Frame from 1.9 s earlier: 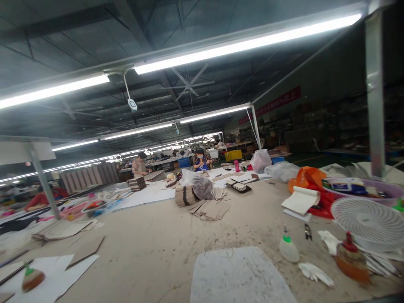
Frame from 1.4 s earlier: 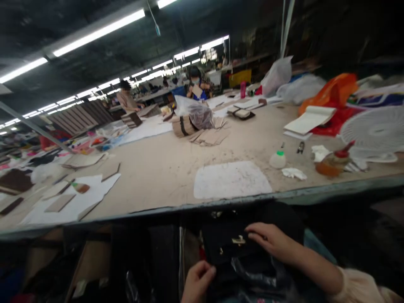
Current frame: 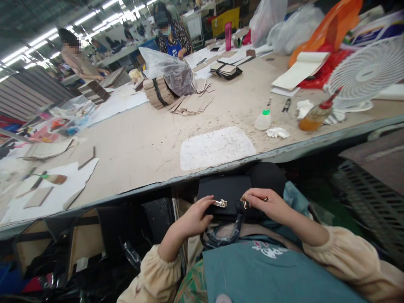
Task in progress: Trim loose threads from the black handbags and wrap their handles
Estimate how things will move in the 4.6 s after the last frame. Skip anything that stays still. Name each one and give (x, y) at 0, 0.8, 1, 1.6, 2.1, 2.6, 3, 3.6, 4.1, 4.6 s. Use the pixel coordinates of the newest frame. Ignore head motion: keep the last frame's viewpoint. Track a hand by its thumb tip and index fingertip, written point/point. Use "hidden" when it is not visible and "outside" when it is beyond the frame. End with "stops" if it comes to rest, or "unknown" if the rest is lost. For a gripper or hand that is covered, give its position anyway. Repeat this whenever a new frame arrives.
black handbag with gold clasp: (224, 199) (225, 200) (226, 200) (226, 199) (223, 194) (223, 194) (222, 200) (218, 199) (234, 188) (261, 162)
left hand: (211, 217)/(218, 204) (215, 200)/(218, 197) (217, 202)/(219, 199) (219, 200)/(221, 203) (222, 205)/(223, 204) (217, 205)/(216, 201) (237, 248)/(236, 241) (224, 234)/(225, 236) (159, 158)/(168, 140) (180, 150)/(182, 147)
right hand: (246, 197)/(244, 204) (245, 199)/(245, 206) (245, 200)/(244, 206) (243, 204)/(241, 208) (235, 205)/(234, 207) (236, 210)/(231, 212) (245, 210)/(233, 195) (243, 198)/(237, 191) (275, 172)/(264, 163) (294, 161)/(278, 150)

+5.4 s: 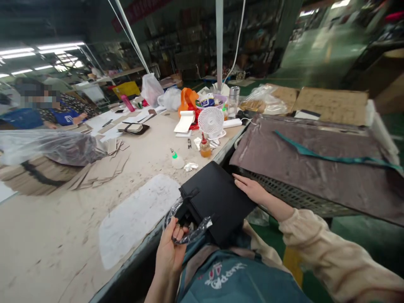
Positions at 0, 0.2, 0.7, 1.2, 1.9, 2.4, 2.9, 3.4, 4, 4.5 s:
left hand: (175, 218)/(177, 221) (179, 215)/(182, 220) (184, 212)/(187, 216) (183, 213)/(185, 219) (186, 215)/(185, 224) (185, 216)/(183, 223) (183, 218)/(180, 227) stops
right hand: (237, 181)/(231, 176) (245, 202)/(238, 188) (248, 214)/(243, 199) (253, 204)/(253, 185) (248, 221)/(242, 198) (274, 183)/(263, 183) (243, 183)/(238, 182) (256, 202)/(247, 196) (249, 190)/(244, 194) (254, 200)/(247, 194)

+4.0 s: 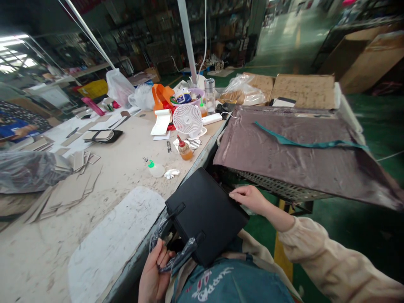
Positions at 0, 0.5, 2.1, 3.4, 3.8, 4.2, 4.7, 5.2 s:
black handbag with gold clasp: (205, 215) (206, 216) (212, 218) (207, 215) (199, 208) (210, 212) (207, 213) (205, 213)
left hand: (163, 241)/(160, 253) (164, 241)/(160, 253) (160, 245)/(161, 253) (158, 247)/(162, 249) (132, 234)/(133, 227) (169, 249)/(169, 239) (166, 262)/(160, 234) (169, 259)/(175, 242)
right hand: (232, 196)/(228, 199) (237, 205)/(230, 200) (233, 193)/(230, 188) (224, 200)/(211, 183) (230, 188)/(218, 177) (239, 199)/(229, 194) (227, 209)/(226, 185) (217, 226)/(204, 216)

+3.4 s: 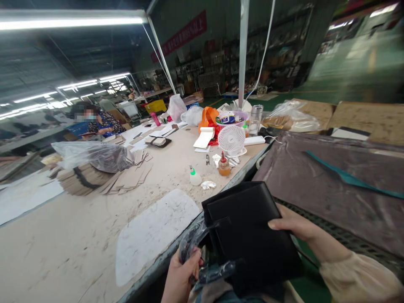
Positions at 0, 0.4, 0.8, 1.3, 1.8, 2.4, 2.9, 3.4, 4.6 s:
black handbag with gold clasp: (249, 236) (244, 226) (248, 235) (247, 235) (245, 234) (248, 234) (249, 237) (249, 245) outside
left hand: (198, 249)/(198, 253) (180, 227)/(182, 222) (201, 257)/(203, 247) (203, 267)/(196, 238) (208, 266)/(212, 251) (214, 276)/(210, 242) (219, 288)/(213, 246) (232, 294)/(220, 243) unknown
right hand: (273, 226)/(255, 204) (280, 216)/(266, 200) (287, 232)/(272, 223) (269, 239)/(270, 212) (255, 255)/(241, 237) (234, 236)/(233, 227) (241, 222)/(248, 236) (248, 247)/(242, 240) outside

